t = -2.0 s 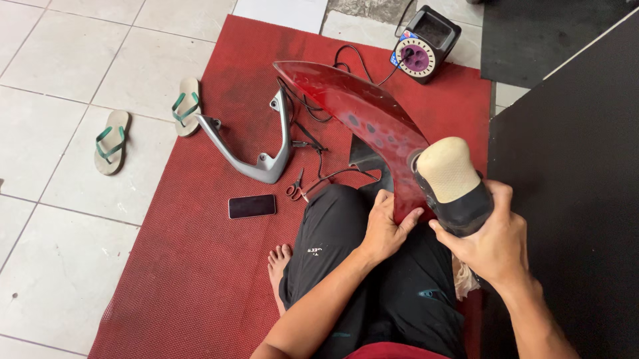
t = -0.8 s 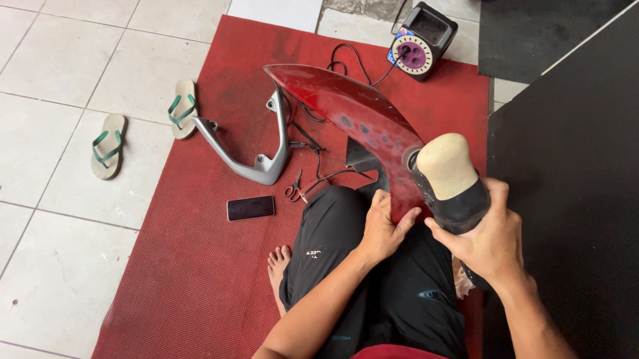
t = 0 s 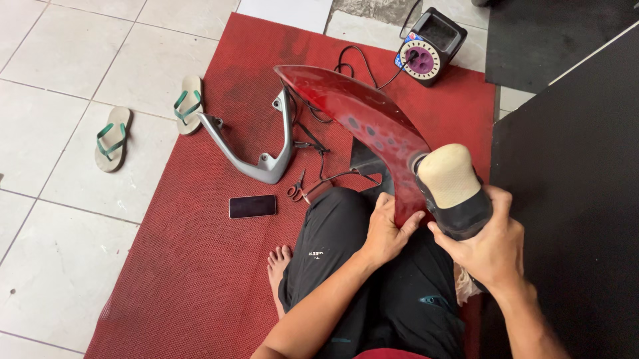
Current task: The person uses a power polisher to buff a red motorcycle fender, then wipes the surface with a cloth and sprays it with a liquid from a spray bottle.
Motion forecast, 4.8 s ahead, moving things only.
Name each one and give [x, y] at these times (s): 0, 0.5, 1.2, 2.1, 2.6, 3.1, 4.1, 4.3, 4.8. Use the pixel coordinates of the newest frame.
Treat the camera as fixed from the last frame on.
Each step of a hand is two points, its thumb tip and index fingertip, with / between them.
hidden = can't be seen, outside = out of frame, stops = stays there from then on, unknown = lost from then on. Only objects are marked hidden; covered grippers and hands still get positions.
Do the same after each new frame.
red motorcycle fender: [367, 122] [364, 120] [366, 122] [366, 124] [365, 125] [360, 124] [362, 132] stops
black power polisher with cream grip: [459, 205] [455, 193] [464, 195] [467, 194] [461, 187] [447, 180] [461, 204] [466, 208] [462, 204]
left hand: [422, 216]/[422, 205] [420, 215]/[419, 207] [421, 216]/[420, 205] [420, 217]/[421, 206] [420, 218]/[420, 205] [417, 217]/[418, 205] [403, 199]/[404, 196] [399, 200]/[400, 200] [398, 225]/[412, 198]
right hand: [432, 223]/[482, 185] [429, 213]/[479, 175] [433, 215]/[485, 179] [437, 213]/[490, 180] [431, 204]/[486, 168] [418, 198]/[471, 162] [435, 223]/[484, 187] [441, 225]/[490, 191] [436, 222]/[485, 186]

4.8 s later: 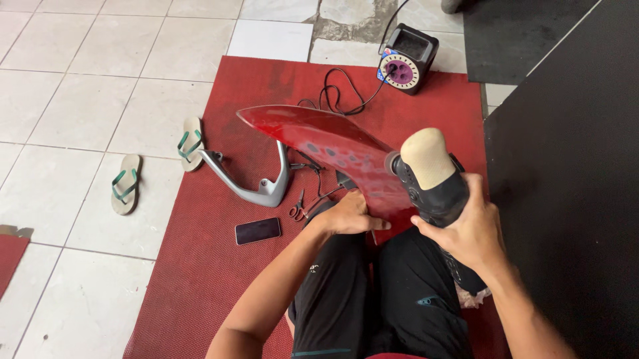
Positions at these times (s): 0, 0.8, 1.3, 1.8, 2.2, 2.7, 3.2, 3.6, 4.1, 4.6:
black power polisher with cream grip: [438, 197] [431, 196] [454, 212] [457, 217] [449, 212] [448, 207] [445, 211] [443, 208] [438, 203] [450, 207]
left hand: [387, 227]/[397, 198] [383, 219]/[391, 206] [381, 218]/[388, 204] [376, 219]/[385, 212] [379, 217]/[385, 208] [380, 217]/[388, 206] [380, 216]/[387, 205] [381, 218]/[387, 206] [384, 218]/[389, 204] [383, 216]/[389, 201]
right hand: [416, 218]/[457, 177] [412, 218]/[450, 175] [435, 232]/[475, 194] [437, 236]/[478, 200] [425, 231]/[464, 195] [425, 223]/[467, 191] [420, 229]/[460, 196] [420, 226]/[460, 194] [417, 221]/[457, 188] [424, 222]/[469, 191]

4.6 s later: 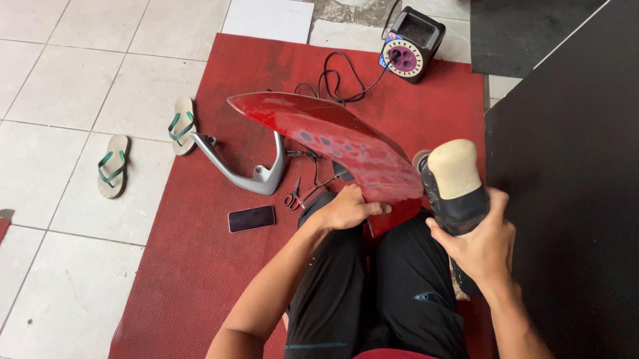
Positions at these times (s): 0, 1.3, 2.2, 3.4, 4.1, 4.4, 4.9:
black power polisher with cream grip: [458, 204] [453, 201] [442, 198] [445, 194] [450, 199] [443, 197] [449, 200]
right hand: [430, 219]/[479, 189] [425, 217]/[472, 184] [420, 216]/[464, 185] stops

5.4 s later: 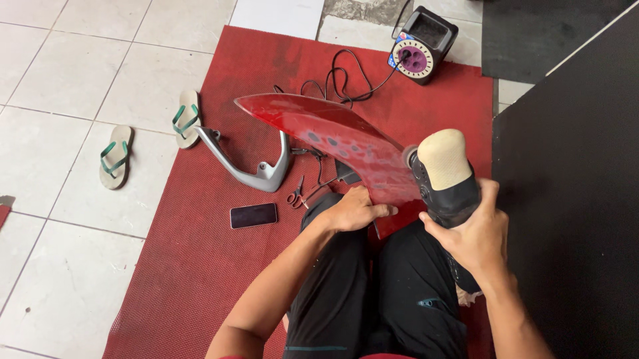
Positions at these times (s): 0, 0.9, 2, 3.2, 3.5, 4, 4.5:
black power polisher with cream grip: [449, 195] [448, 200] [459, 204] [445, 200] [436, 189] [430, 183] [426, 185]
right hand: [425, 214]/[471, 184] [425, 219]/[470, 188] [432, 224]/[477, 193] [421, 220]/[466, 186] [412, 208]/[456, 174] [405, 204]/[451, 164] [404, 206]/[447, 168]

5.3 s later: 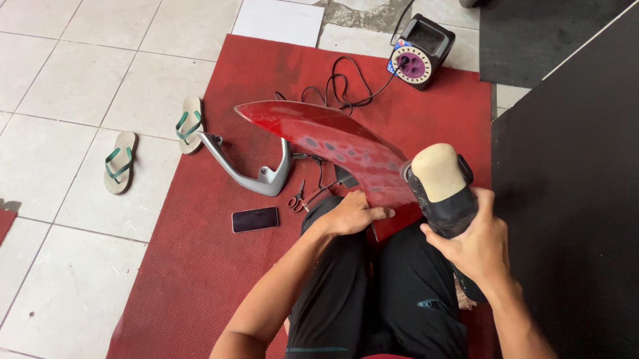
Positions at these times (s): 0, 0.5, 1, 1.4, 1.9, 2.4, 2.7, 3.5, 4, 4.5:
red motorcycle fender: [339, 146] [340, 147] [339, 147] [341, 150] [341, 150] [340, 153] [341, 163] [326, 180] [313, 147] [332, 141]
black power polisher with cream grip: [448, 207] [462, 211] [469, 212] [476, 216] [474, 218] [473, 218] [511, 232] [478, 248] [474, 207] [498, 202]
left hand: [387, 215]/[393, 207] [388, 216]/[394, 204] [388, 218]/[393, 208] [392, 226]/[394, 207] [393, 227]/[396, 204] [392, 229]/[396, 206] [391, 233]/[392, 213] [398, 225]/[395, 213] [399, 177]/[387, 191] [408, 175]/[404, 159]
right hand: [426, 226]/[468, 192] [435, 230]/[479, 197] [445, 234]/[486, 195] [453, 238]/[493, 202] [451, 242]/[486, 198] [455, 247]/[491, 197] [480, 249]/[523, 214] [453, 268]/[495, 235] [444, 229]/[491, 193] [505, 212]/[481, 180]

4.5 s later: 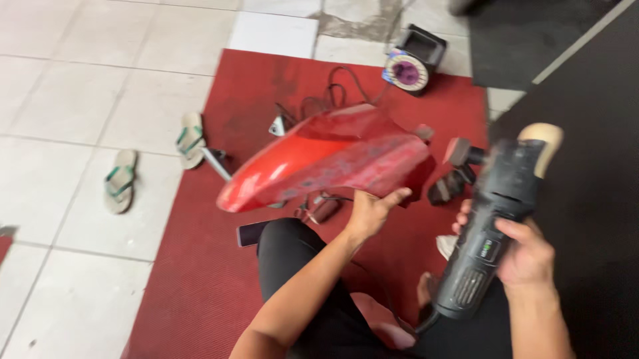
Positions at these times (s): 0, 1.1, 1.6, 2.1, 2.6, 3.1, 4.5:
red motorcycle fender: [329, 160] [342, 163] [330, 182] [330, 191] [326, 192] [324, 194] [383, 214]
black power polisher with cream grip: [494, 214] [487, 193] [488, 199] [470, 200] [469, 200] [452, 203] [475, 202]
left hand: [405, 191]/[400, 175] [406, 179]/[404, 176] [403, 180]/[406, 200] [402, 184]/[395, 208] [402, 187]/[390, 218] [398, 184]/[389, 208] [318, 190]/[349, 196]
right hand: [502, 224]/[476, 193] [483, 218]/[471, 159] [483, 220]/[473, 163] [463, 223]/[453, 169] [455, 219]/[456, 172] [439, 222]/[441, 170] [470, 219]/[469, 161]

